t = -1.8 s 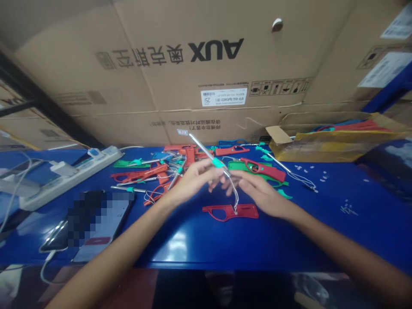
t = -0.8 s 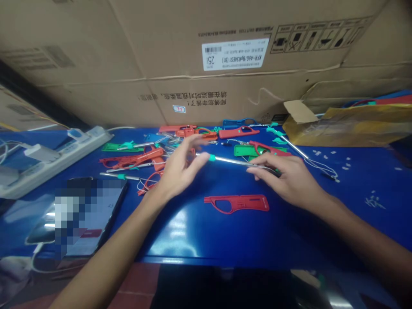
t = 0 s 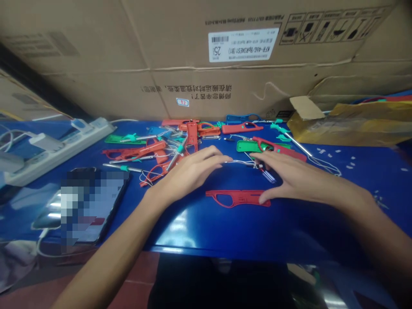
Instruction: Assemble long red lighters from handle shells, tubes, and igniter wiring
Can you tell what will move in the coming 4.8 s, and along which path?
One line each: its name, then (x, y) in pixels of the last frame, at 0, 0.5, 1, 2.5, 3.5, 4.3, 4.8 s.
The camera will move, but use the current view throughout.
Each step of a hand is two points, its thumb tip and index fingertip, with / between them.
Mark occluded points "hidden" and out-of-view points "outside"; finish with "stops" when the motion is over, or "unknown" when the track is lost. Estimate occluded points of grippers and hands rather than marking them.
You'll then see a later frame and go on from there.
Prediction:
metal lighter tube with teal collar and wires: (233, 161) (226, 160) (228, 165) (223, 184) (228, 176) (231, 175) (233, 177)
red lighter handle shell: (240, 197) (241, 188) (242, 179) (246, 182) (248, 178) (253, 181) (253, 181)
left hand: (220, 167)/(235, 161) (219, 167)/(229, 161) (221, 171)/(228, 166) (229, 192)/(230, 185) (228, 180)/(226, 176) (230, 179)/(228, 178) (232, 180)/(230, 180)
right hand: (259, 199)/(248, 155) (255, 182)/(246, 153) (254, 174)/(243, 163) (261, 187)/(256, 188) (261, 184)/(260, 186) (261, 171)/(262, 174) (256, 173)/(258, 176)

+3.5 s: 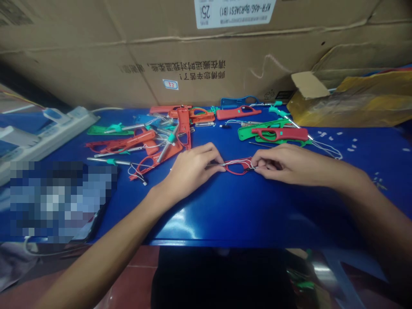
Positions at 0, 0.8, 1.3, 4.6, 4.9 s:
metal lighter tube with teal collar and wires: (223, 165) (227, 164) (229, 166) (185, 169) (185, 169)
left hand: (224, 169)/(221, 166) (226, 168)/(224, 167) (228, 169)/(225, 169) (219, 212)/(224, 200) (217, 110)/(216, 101)
right hand: (258, 171)/(258, 173) (258, 158)/(259, 161) (253, 160)/(256, 163) (252, 172)/(258, 169) (258, 179)/(267, 170)

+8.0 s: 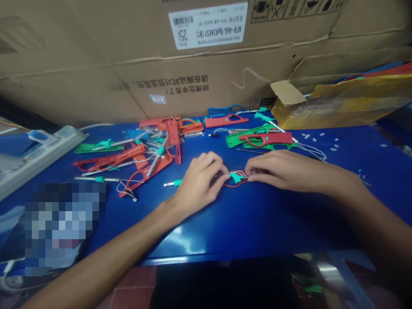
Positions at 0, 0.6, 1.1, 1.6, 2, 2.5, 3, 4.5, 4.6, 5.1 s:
metal lighter tube with teal collar and wires: (174, 183) (174, 183) (174, 183) (174, 183) (174, 183) (174, 183) (174, 183) (174, 183) (174, 183) (165, 188)

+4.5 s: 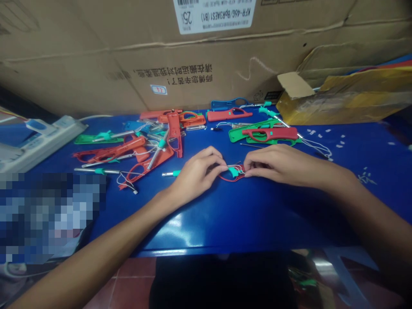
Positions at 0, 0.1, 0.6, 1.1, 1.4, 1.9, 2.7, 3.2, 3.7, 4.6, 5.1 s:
metal lighter tube with teal collar and wires: (173, 173) (173, 173) (166, 180) (167, 179) (217, 168) (215, 169) (218, 168) (215, 169) (196, 171) stops
orange-red lighter handle shell: (174, 131) (174, 131) (174, 131) (174, 131) (174, 131) (174, 131) (174, 131) (174, 131) (174, 131) (174, 131) (173, 121)
left hand: (228, 167)/(228, 170) (228, 167)/(229, 170) (226, 170)/(226, 172) (228, 173)/(228, 170) (219, 176)/(221, 164) (216, 173)/(223, 167) (216, 173)/(223, 172) (212, 173)/(216, 173) (210, 160)/(209, 157) (207, 158)/(208, 159) (191, 146)/(189, 142)
right hand: (246, 173)/(249, 176) (246, 174)/(248, 176) (248, 173)/(249, 176) (246, 168)/(246, 170) (244, 170)/(237, 164) (243, 173)/(229, 169) (240, 175)/(230, 171) (255, 154)/(249, 154) (303, 124)/(298, 126) (293, 163)/(302, 161) (284, 165)/(300, 162)

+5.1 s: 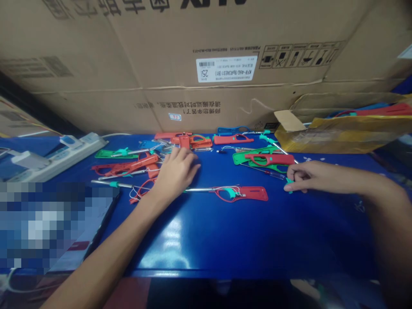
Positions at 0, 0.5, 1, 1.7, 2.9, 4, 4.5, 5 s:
orange-red lighter handle shell: (185, 142) (190, 143) (189, 143) (185, 142) (180, 149) stops
left hand: (200, 166)/(197, 161) (186, 162)/(197, 154) (181, 155)/(185, 149) (201, 160)/(205, 158) (229, 180)/(229, 172) (233, 187)/(229, 179) stops
right hand: (284, 189)/(299, 188) (281, 185)/(298, 188) (279, 180)/(298, 189) (241, 165)/(239, 165) (246, 159)/(246, 164) (241, 185)/(236, 182) (240, 185)/(235, 185) (240, 183)/(235, 181)

